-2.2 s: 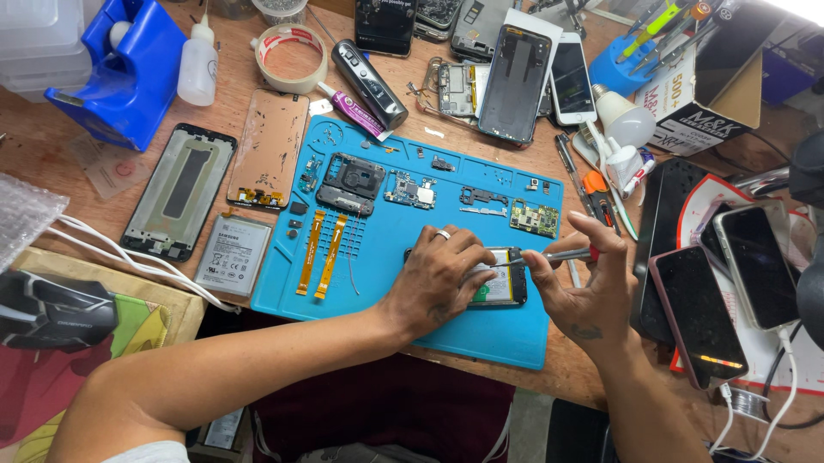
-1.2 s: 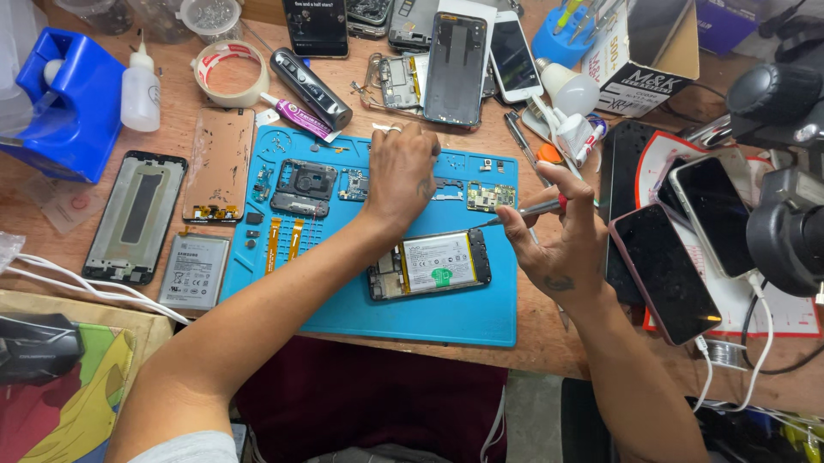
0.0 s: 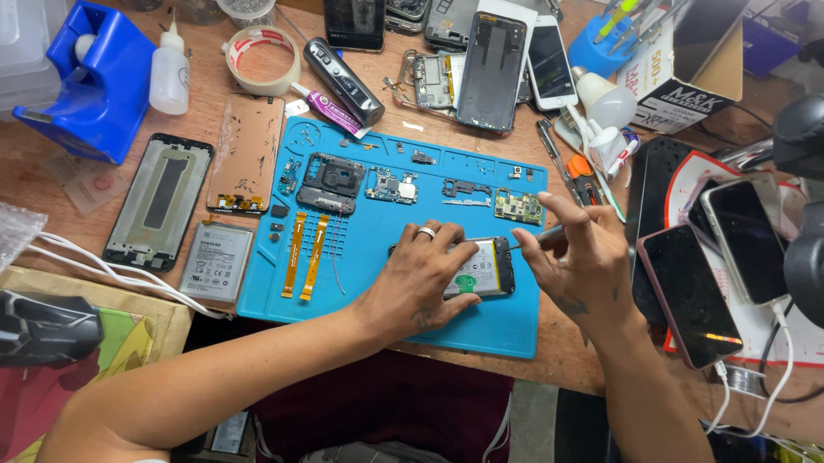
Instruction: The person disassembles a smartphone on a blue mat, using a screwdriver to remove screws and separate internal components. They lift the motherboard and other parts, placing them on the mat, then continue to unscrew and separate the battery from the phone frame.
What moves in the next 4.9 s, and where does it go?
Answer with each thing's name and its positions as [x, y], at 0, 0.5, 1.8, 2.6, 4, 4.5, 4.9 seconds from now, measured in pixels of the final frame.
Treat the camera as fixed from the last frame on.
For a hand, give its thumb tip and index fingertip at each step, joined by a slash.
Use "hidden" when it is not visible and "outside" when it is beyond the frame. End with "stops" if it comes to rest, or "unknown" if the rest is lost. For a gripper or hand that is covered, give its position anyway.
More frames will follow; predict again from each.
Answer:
left hand: [474, 303]/[471, 250] [475, 306]/[473, 246] [470, 310]/[469, 254] [470, 310]/[469, 251] [479, 271]/[470, 263] [465, 179]/[461, 179] [440, 154]/[455, 153]
right hand: [516, 235]/[544, 197] [512, 248]/[527, 225] [511, 250]/[558, 197] [525, 242]/[554, 199] [518, 254]/[551, 206] [530, 241]/[566, 200] [533, 237]/[572, 197]

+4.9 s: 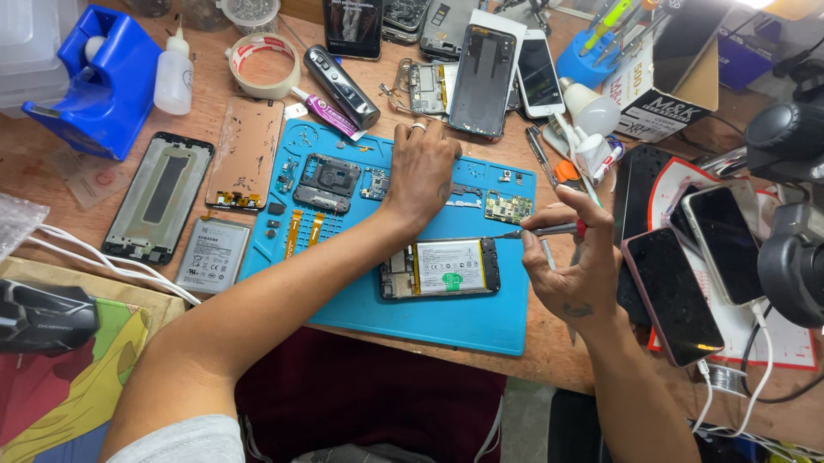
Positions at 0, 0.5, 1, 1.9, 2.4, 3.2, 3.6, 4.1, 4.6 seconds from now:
precision screwdriver with red cap: [545, 230] [544, 237] [540, 239] [536, 245] [537, 241] stops
left hand: [439, 156]/[453, 155] [468, 243]/[462, 216] [467, 301]/[468, 246] [470, 301]/[467, 245] [467, 300]/[465, 243] stops
right hand: [527, 233]/[563, 193] [525, 234]/[548, 193] [518, 238]/[532, 201] [514, 249]/[532, 230] [524, 247]/[534, 214] [520, 235]/[541, 201] stops

